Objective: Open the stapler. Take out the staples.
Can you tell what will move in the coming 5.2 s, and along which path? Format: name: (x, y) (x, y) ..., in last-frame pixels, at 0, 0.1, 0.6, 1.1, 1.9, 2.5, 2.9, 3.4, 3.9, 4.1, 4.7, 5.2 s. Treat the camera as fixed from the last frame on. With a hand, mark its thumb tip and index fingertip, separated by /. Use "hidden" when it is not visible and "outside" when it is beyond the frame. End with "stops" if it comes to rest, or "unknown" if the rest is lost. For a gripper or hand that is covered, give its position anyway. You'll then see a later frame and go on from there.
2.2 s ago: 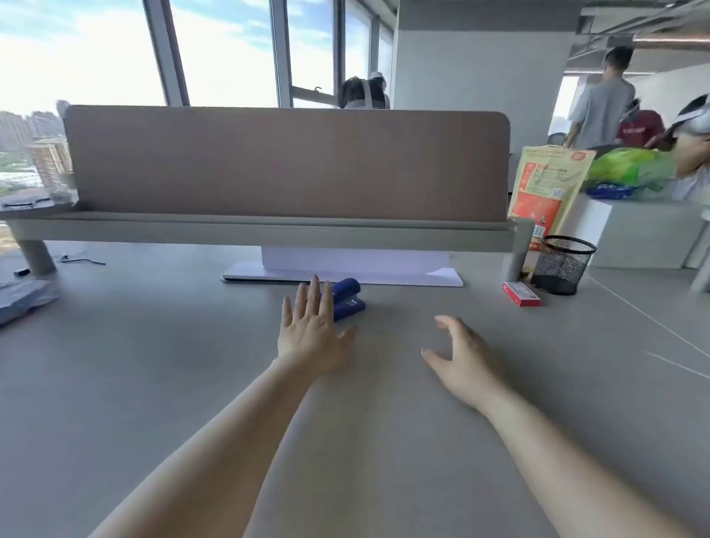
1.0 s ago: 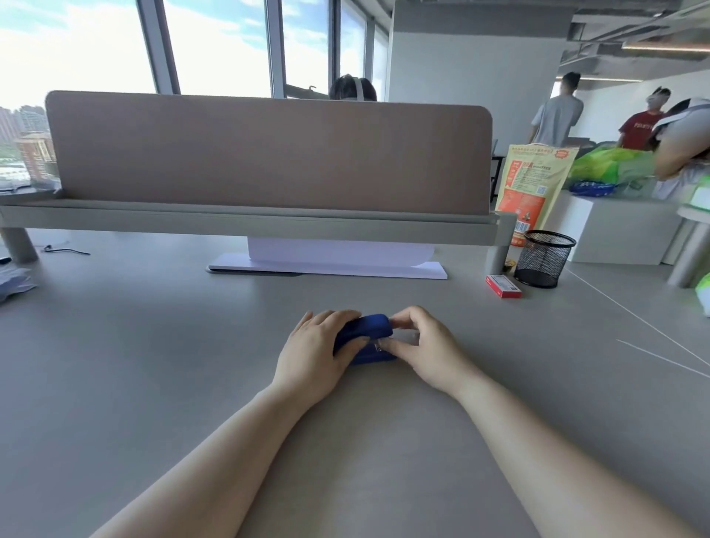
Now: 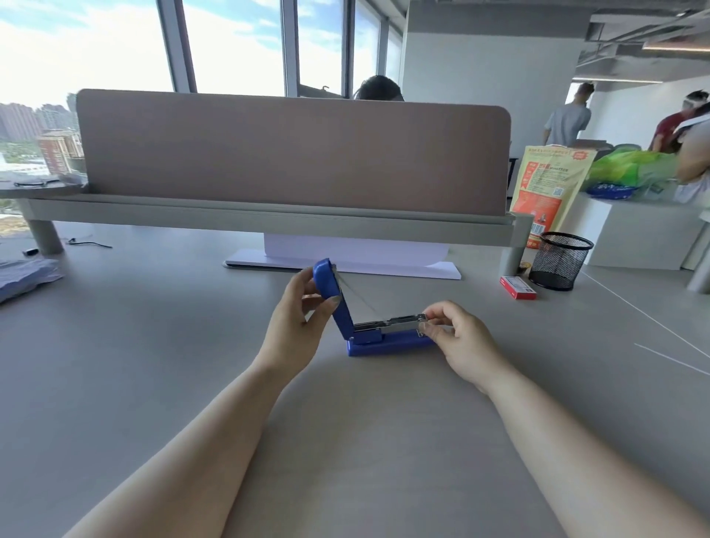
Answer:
blue stapler: (366, 335) (367, 334) (362, 330) (364, 331) (391, 337) stops
red and white staple box: (517, 287) (517, 287) (517, 287) (517, 287) (517, 287) (522, 301) (536, 359) (521, 362) (513, 370) (522, 374) stops
left hand: (335, 297)/(329, 270) (333, 301)/(322, 264) (318, 318)/(287, 314) (319, 329)/(286, 321) (523, 389)/(504, 344) (523, 390)/(505, 348) (513, 388)/(492, 361) (512, 379)/(490, 331) (510, 386)/(499, 347) (525, 392)/(522, 355) (513, 384)/(515, 354) (507, 384)/(514, 356)
right hand: (419, 323)/(420, 320) (423, 322)/(423, 321) (428, 324)/(425, 323) (427, 331)/(429, 322) (523, 327)/(535, 305) (512, 320)/(522, 305) (548, 378)/(545, 372) (527, 379)/(528, 359) (522, 386)/(523, 353) (527, 391)/(530, 356) (564, 403)/(555, 369) (565, 396)/(556, 369)

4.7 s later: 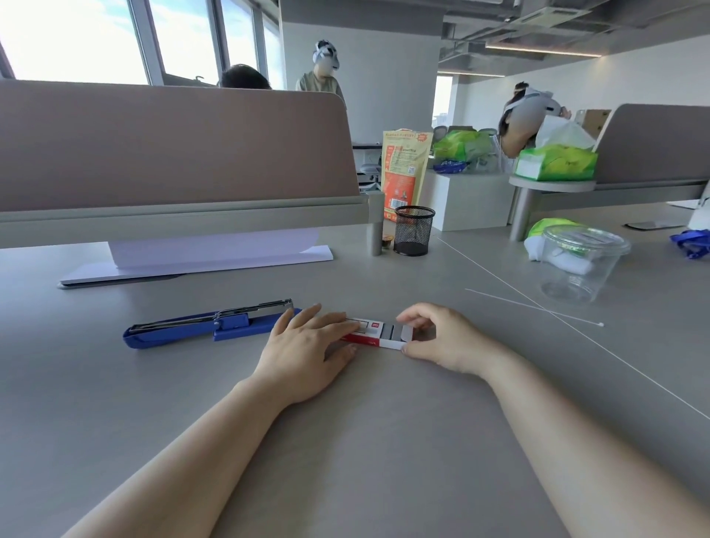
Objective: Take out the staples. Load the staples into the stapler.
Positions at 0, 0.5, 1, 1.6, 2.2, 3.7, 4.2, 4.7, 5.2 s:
blue stapler: (214, 325) (214, 325) (214, 325) (214, 325) (214, 325) (214, 325) (214, 325) (204, 325) (202, 337)
silver strip of staples: hidden hidden hidden (393, 323) (425, 319) (394, 321) (342, 299) (268, 298) (260, 296)
left hand: (355, 342)/(361, 317) (353, 344)/(360, 318) (355, 344)/(361, 318) (355, 344)/(360, 318) (342, 337)/(343, 312) (354, 339)/(353, 323) (259, 323)/(255, 296) (216, 329)/(212, 297) (212, 329)/(214, 315)
right hand: (402, 349)/(395, 322) (402, 342)/(395, 321) (389, 337)/(388, 322) (390, 338)/(391, 313) (425, 308)/(434, 309) (399, 309)/(404, 311) (345, 290)/(349, 295) (279, 294)/(268, 282) (270, 297)/(265, 288)

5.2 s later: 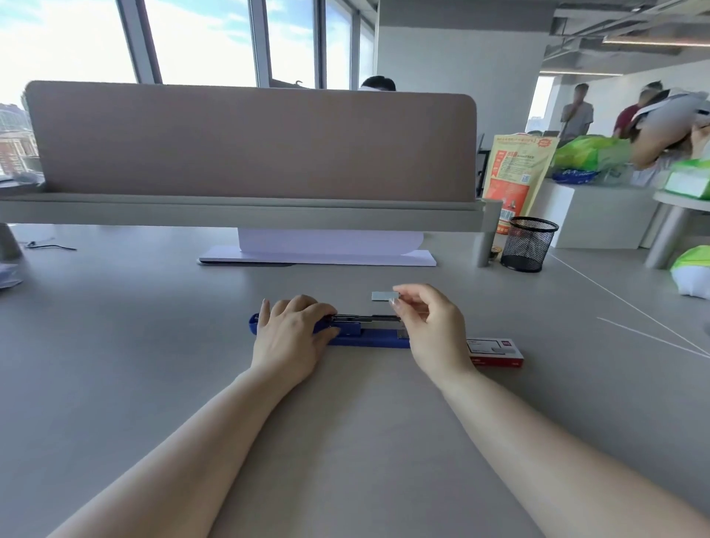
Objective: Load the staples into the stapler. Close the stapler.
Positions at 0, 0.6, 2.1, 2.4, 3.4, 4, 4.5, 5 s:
blue stapler: (342, 329) (342, 329) (335, 328) (321, 330) (367, 320) (368, 325) (381, 328) (402, 324)
red and white staple box: (494, 352) (494, 352) (494, 352) (494, 352) (494, 352) (494, 352) (494, 352) (469, 338)
silver strip of staples: (384, 296) (374, 309) (371, 318) hidden hidden hidden hidden hidden
left hand: (336, 321)/(336, 307) (335, 322)/(334, 307) (330, 316)/(331, 300) (290, 309)/(249, 304) (352, 325)/(360, 290) (359, 336)/(363, 297) (366, 343)/(363, 295) (386, 339)/(380, 290)
right hand: (395, 299)/(391, 289) (385, 310)/(383, 303) (383, 322)/(388, 304) (382, 325)/(392, 323) (389, 331)/(391, 299) (401, 324)/(380, 296) (402, 330)/(383, 291) (440, 325)/(435, 294)

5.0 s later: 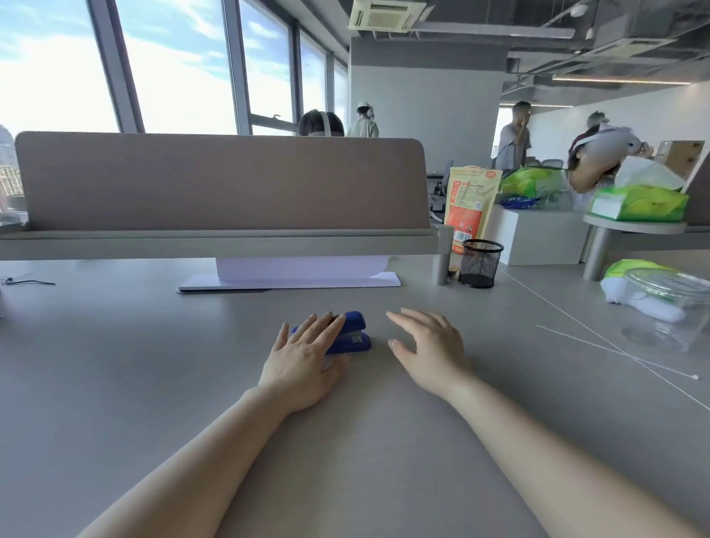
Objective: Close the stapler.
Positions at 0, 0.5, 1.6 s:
blue stapler: (345, 333) (345, 328) (341, 288)
red and white staple box: (423, 349) (405, 340) (374, 297)
left hand: (348, 352)/(342, 309) (358, 349)/(343, 306) (348, 306)/(342, 273)
right hand: (394, 338)/(390, 311) (389, 338)/(400, 321) (359, 296)/(378, 284)

